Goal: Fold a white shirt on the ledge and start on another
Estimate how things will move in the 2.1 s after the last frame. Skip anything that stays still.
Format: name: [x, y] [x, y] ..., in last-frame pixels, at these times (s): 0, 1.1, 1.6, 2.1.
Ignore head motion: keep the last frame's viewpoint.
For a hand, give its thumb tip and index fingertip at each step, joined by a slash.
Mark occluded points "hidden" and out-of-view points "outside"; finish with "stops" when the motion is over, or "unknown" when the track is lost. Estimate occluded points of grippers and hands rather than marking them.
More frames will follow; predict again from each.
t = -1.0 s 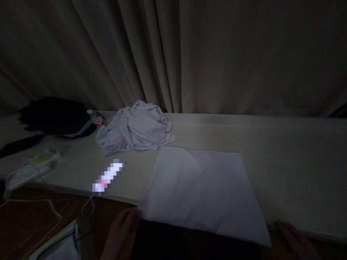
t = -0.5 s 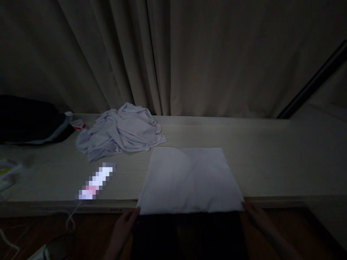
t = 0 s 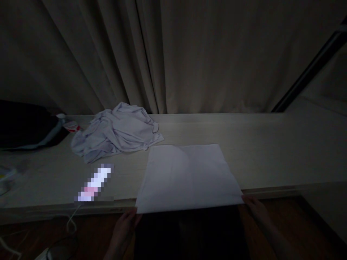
folded white shirt: [188, 174] [173, 180] [178, 175] [172, 174]
right hand: [243, 195]/[243, 198] [154, 157]/[148, 158] [149, 154]/[150, 154] [151, 152]/[152, 153]

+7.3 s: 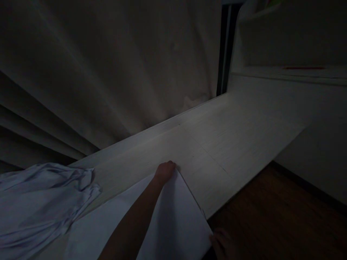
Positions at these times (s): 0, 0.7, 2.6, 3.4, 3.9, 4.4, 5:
folded white shirt: [148, 233] [148, 236] [138, 246] [146, 227] [144, 232] [143, 234] [137, 235]
left hand: [173, 168]/[174, 168] [174, 170]/[176, 169] outside/[68, 254] [99, 210]/[104, 209] [97, 211]/[98, 213] [97, 210]/[102, 211] [92, 214]/[96, 206]
right hand: [212, 234]/[208, 232] [202, 220]/[197, 226] [213, 233]/[215, 233] [155, 175]/[156, 173] [160, 172]/[161, 175] [157, 174]/[160, 175] [152, 173]/[154, 171]

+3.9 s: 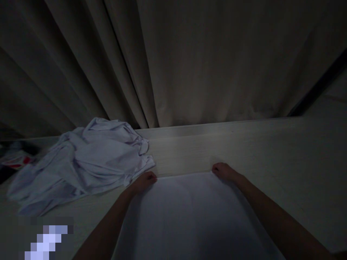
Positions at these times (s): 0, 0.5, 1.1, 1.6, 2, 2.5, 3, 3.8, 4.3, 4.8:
left hand: [157, 179]/[155, 181] [156, 177]/[157, 180] [157, 180]/[157, 174] [155, 192]/[152, 180] [163, 196]/[157, 182] [151, 211]/[144, 195] [147, 223]/[140, 206] outside/[127, 255] outside outside
right hand: [214, 170]/[213, 173] [212, 171]/[212, 174] [212, 168]/[211, 167] [209, 182]/[208, 172] [202, 191]/[202, 177] [210, 196]/[211, 178] [224, 196]/[226, 182] [248, 252]/[246, 225] outside outside

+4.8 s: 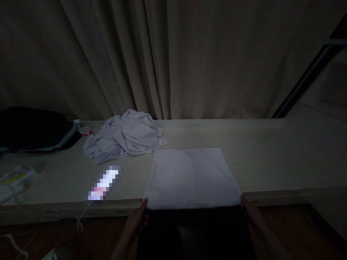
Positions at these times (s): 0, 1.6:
left hand: [147, 199]/[148, 212] [143, 210]/[144, 211]
right hand: [241, 196]/[238, 205] [244, 188]/[245, 190]

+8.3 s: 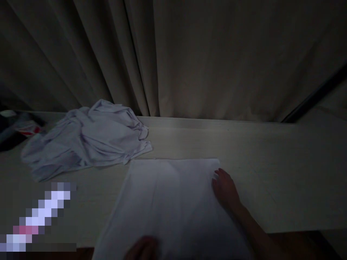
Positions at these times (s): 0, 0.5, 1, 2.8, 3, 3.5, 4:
folded white shirt: [175, 204] [175, 204] [175, 204] [174, 198] [172, 205] [173, 216] [174, 257]
right hand: [215, 179]/[215, 171] [207, 179]/[209, 169] [206, 171]/[208, 162] [247, 245]/[232, 229] [248, 242]/[233, 228] [268, 225]/[263, 212] [287, 179]/[284, 163]

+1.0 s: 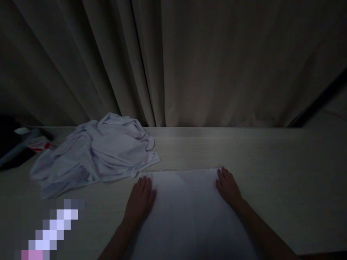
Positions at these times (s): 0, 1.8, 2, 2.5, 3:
folded white shirt: [188, 215] [186, 213] [186, 221] [194, 236] outside
right hand: [218, 181]/[219, 171] outside/[254, 249] outside/[256, 248] [300, 246]/[292, 230] [318, 192]/[309, 174]

